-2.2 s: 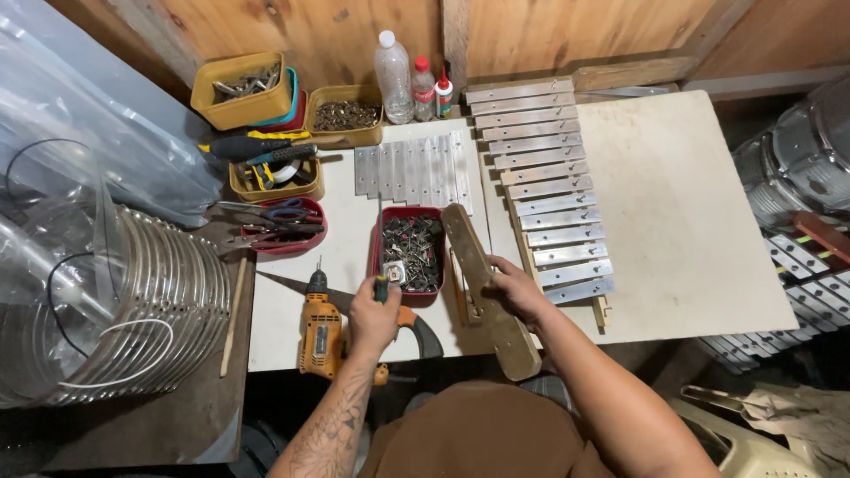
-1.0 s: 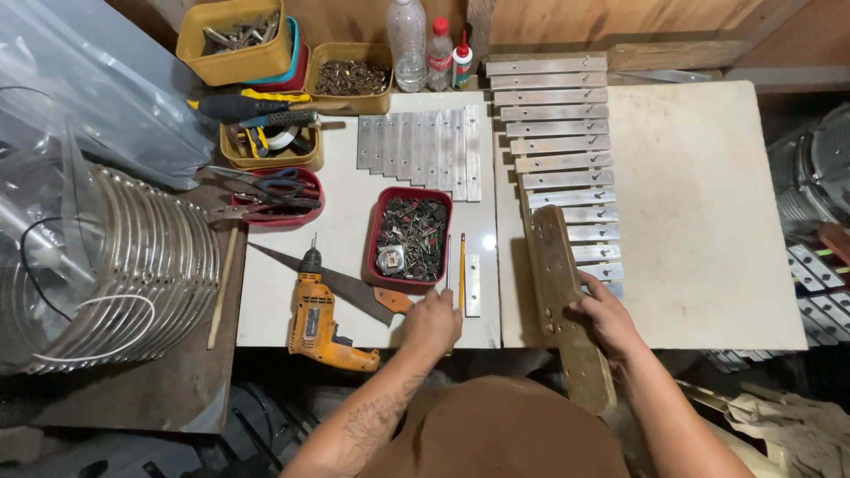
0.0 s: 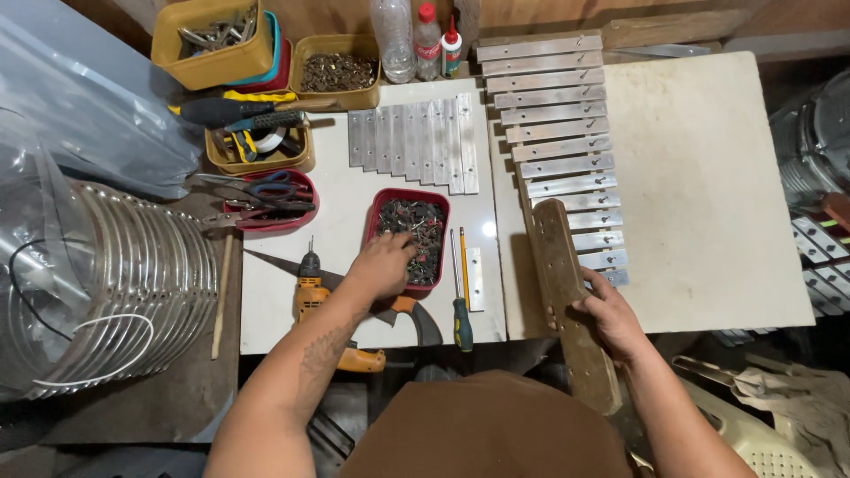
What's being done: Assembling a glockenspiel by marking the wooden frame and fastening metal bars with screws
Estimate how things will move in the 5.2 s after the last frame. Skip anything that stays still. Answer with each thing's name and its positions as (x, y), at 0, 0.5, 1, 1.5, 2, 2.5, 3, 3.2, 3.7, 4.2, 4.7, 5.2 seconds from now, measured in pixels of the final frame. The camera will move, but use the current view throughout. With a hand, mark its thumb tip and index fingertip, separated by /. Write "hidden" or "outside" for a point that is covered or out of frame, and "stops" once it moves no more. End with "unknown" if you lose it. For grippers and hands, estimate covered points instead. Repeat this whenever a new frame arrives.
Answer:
left hand: (403, 272)/(415, 255) (429, 275)/(434, 217) (412, 255)/(418, 235) (404, 285)/(409, 278) (425, 266)/(431, 237) (390, 250)/(395, 237) (379, 231)/(387, 225) (379, 228)/(387, 224) (388, 237)/(399, 230) (424, 293)/(431, 223) (420, 269)/(415, 249) (405, 295)/(408, 289)

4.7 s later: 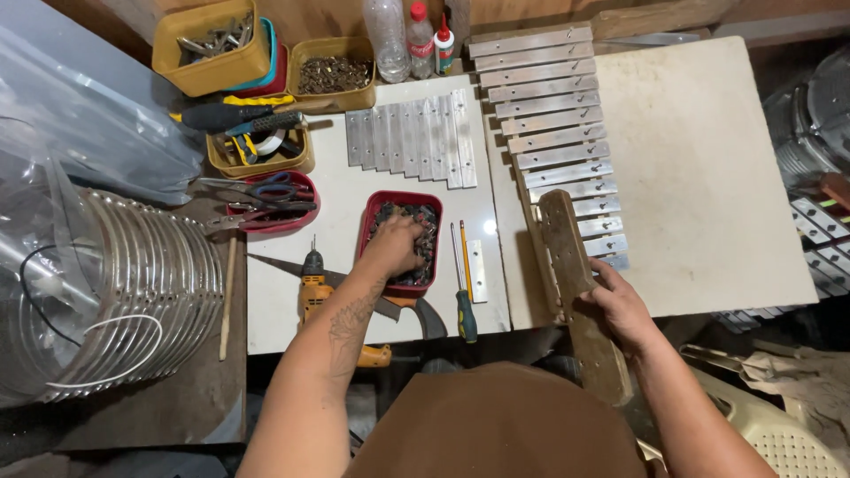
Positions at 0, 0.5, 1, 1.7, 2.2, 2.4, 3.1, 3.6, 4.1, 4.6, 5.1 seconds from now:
left hand: (421, 266)/(416, 246) (407, 292)/(411, 286) (418, 247)/(419, 244) (407, 243)/(401, 236) (415, 267)/(417, 233) (420, 266)/(416, 228) (430, 271)/(429, 226) (426, 261)/(428, 218) (412, 237)/(409, 229) (387, 221)/(393, 216) (423, 239)/(420, 232)

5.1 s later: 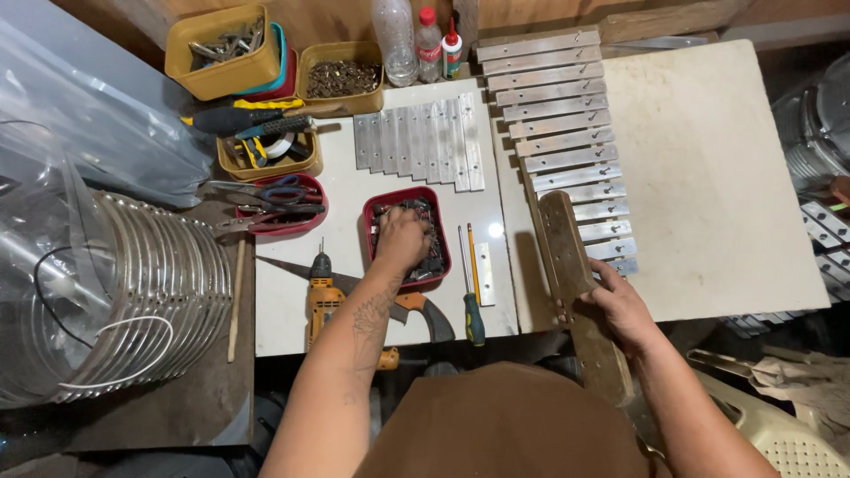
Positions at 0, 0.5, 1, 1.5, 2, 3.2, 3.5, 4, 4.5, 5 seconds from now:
left hand: (429, 242)/(426, 235) (406, 221)/(403, 218) (411, 235)/(403, 211) (419, 231)/(408, 211) (428, 288)/(421, 283) (429, 255)/(414, 234) (434, 279)/(426, 255) (441, 266)/(412, 224) (442, 265)/(418, 240) (404, 241)/(410, 221)

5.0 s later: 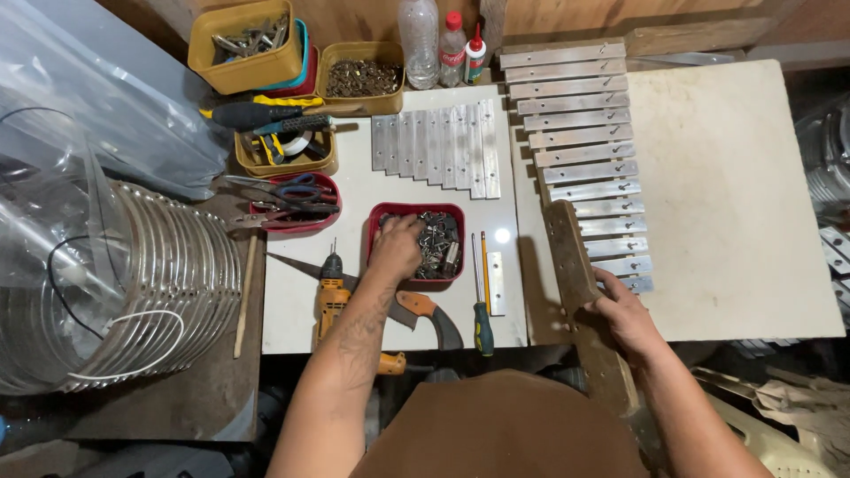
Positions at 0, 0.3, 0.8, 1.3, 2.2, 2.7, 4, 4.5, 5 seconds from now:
wooden frame piece: (590, 309) (594, 310) (591, 307) (597, 313) (592, 313) (577, 307) (608, 321) stops
silver tape measure: (452, 252) (452, 252) (452, 252) (452, 252) (452, 252) (452, 252) (295, 205) (453, 295) (456, 299)
left hand: (417, 246)/(423, 226) (404, 264)/(415, 249) (406, 235)/(407, 236) (414, 231)/(409, 234) (405, 226)/(402, 220) (416, 234)/(407, 214) (298, 214)/(284, 219) (454, 300)/(453, 293) (433, 270)/(433, 266)
right hand: (596, 305)/(589, 268) (595, 307)/(589, 269) (589, 309)/(584, 271) (600, 310)/(597, 273) (594, 307)/(589, 273) (572, 309)/(565, 269) (611, 319)/(610, 282) (609, 319)/(606, 281) (611, 325)/(609, 287)

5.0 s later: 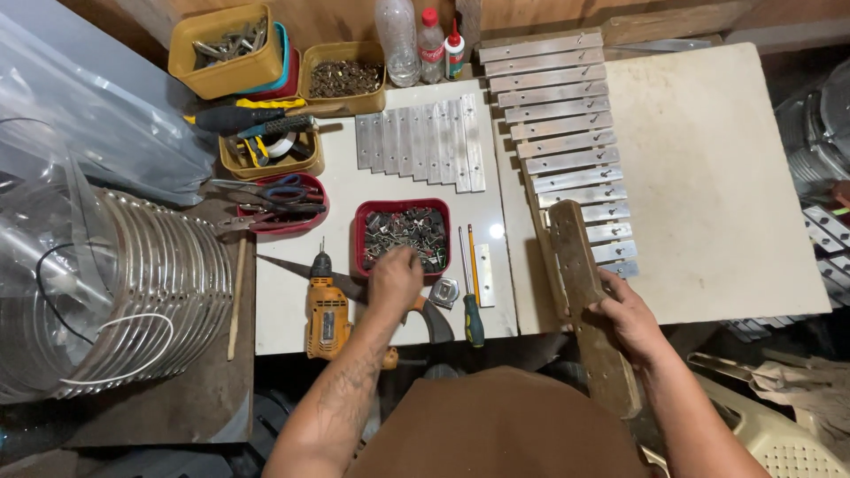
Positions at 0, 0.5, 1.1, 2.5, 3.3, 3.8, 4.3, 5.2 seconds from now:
left hand: (419, 264)/(420, 260) (427, 250)/(425, 229) (436, 239)/(433, 213) (391, 245)/(399, 224) (421, 234)/(416, 235) (404, 239)/(403, 237) (385, 225)/(398, 217) (400, 221)/(409, 218)
right hand: (593, 309)/(592, 273) (594, 310)/(590, 273) (596, 311)/(594, 273) (595, 311)/(592, 272) (597, 309)/(594, 273) (590, 307)/(590, 269) (579, 300)/(574, 266) (583, 301)/(577, 264)

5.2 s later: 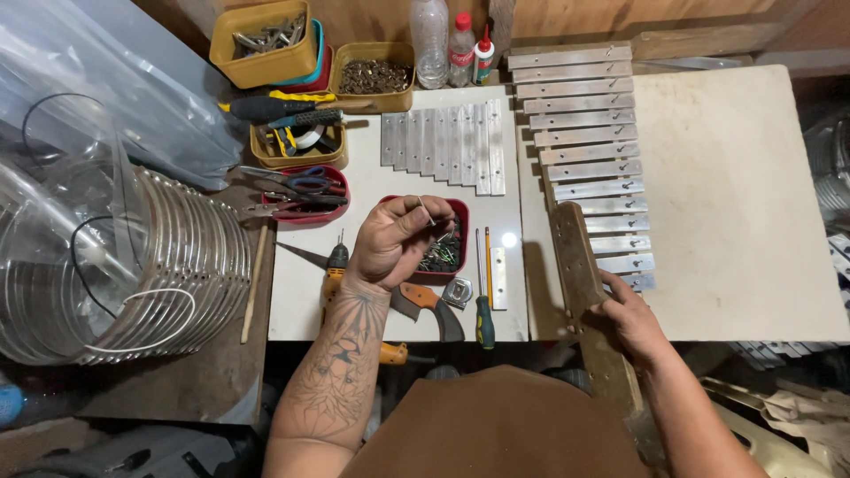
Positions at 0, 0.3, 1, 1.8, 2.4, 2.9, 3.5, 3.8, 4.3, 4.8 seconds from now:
wooden frame piece: (595, 312) (596, 312) (596, 314) (609, 316) (608, 316) (604, 315) (606, 315) (610, 318) stops
left hand: (425, 212)/(434, 210) (424, 216)/(430, 216) (427, 241)/(421, 237) (428, 252)/(429, 239) (434, 239)/(436, 239) (450, 254)/(450, 242) (418, 224)/(420, 222) (445, 250)/(445, 234) (448, 242)/(456, 242) (432, 240)/(431, 235)
right hand: (598, 306)/(594, 271) (599, 305)/(595, 271) (600, 310)/(596, 274) (605, 316)/(605, 279) (606, 315)/(607, 277) (604, 314)/(605, 279) (607, 314)/(608, 276) (609, 317)/(608, 280) stops

